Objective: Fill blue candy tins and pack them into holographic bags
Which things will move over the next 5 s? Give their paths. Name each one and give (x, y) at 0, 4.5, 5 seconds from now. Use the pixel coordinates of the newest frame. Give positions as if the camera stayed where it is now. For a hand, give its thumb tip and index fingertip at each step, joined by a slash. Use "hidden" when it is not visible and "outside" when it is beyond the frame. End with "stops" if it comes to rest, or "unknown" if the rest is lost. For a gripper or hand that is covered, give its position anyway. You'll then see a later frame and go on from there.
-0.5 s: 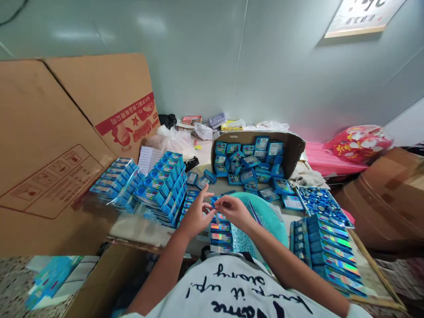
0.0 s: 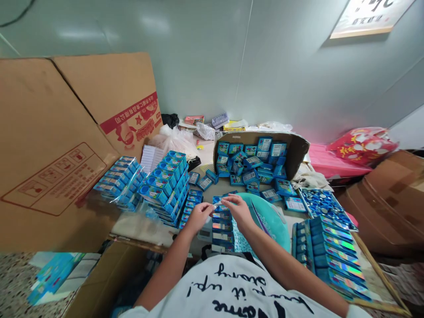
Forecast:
left hand: (214, 205)/(216, 211) (193, 222)/(194, 212) unknown

